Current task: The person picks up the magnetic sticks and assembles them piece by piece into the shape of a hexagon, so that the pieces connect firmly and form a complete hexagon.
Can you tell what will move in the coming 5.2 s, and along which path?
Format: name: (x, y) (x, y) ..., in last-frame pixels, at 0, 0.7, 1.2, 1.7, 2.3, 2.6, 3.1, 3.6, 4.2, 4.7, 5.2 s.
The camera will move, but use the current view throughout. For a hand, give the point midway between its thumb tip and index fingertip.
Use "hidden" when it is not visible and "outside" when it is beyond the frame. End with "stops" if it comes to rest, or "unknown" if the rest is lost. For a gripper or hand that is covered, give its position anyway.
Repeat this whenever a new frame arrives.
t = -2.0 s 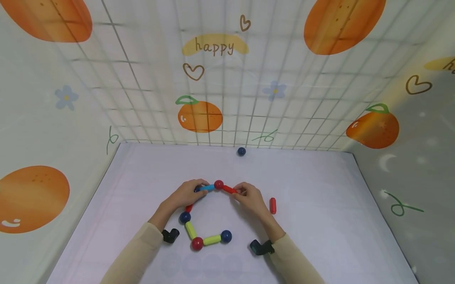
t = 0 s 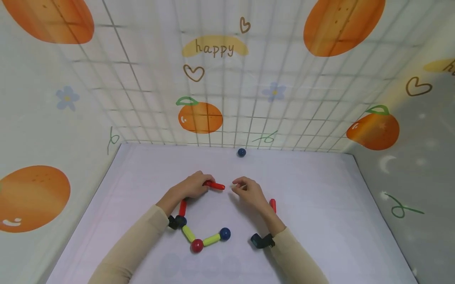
dark blue magnetic ball: (242, 152) (242, 152) (241, 152) (242, 153) (240, 160) (237, 170) (232, 182) (225, 186) (222, 187) (221, 191) (223, 192)
right hand: (231, 185) (244, 154) (242, 153) (241, 153) (239, 160) (236, 171) (231, 183) (224, 187) (221, 188) (229, 190) (249, 193)

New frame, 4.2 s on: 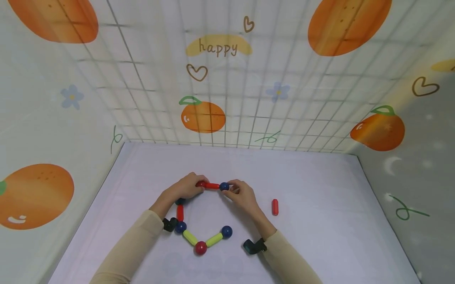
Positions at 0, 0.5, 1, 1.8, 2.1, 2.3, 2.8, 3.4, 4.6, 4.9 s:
red magnetic stick: (275, 207) (275, 207) (275, 207) (276, 207) (275, 206) (274, 206) (272, 204) (253, 200) (230, 199) (229, 199)
left hand: (205, 187) (205, 188) (208, 189) (216, 191) (215, 190) stops
right hand: (223, 187) (231, 189) (251, 193) (275, 204) (274, 208) (274, 209) (272, 207) (253, 203) (230, 202) (229, 202)

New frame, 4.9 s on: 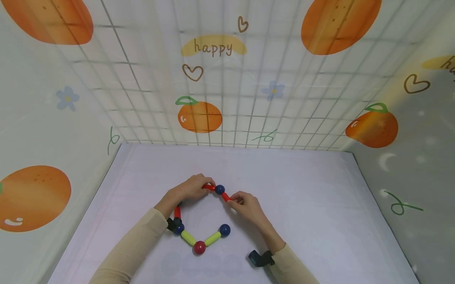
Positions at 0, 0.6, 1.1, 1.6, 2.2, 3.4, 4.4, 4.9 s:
chain of magnetic sticks and balls: (179, 229) (179, 228) (179, 228) (177, 228) (178, 228) (181, 224) (201, 203) (200, 203)
red magnetic stick: (210, 187) (211, 188) (209, 188) (209, 188) (207, 188) (209, 189) (235, 183) (236, 184)
dark blue magnetic ball: (220, 189) (220, 190) (219, 190) (219, 190) (219, 192) (221, 192) (242, 191) (243, 191)
red magnetic stick: (227, 198) (226, 199) (226, 198) (226, 199) (226, 202) (225, 205) (241, 204) (242, 205)
left hand: (210, 189) (211, 190) (213, 201) (215, 237) (218, 235) (219, 229) (205, 199) (200, 200)
right hand: (227, 201) (224, 200) (224, 200) (223, 200) (223, 201) (222, 203) (243, 189) (240, 191)

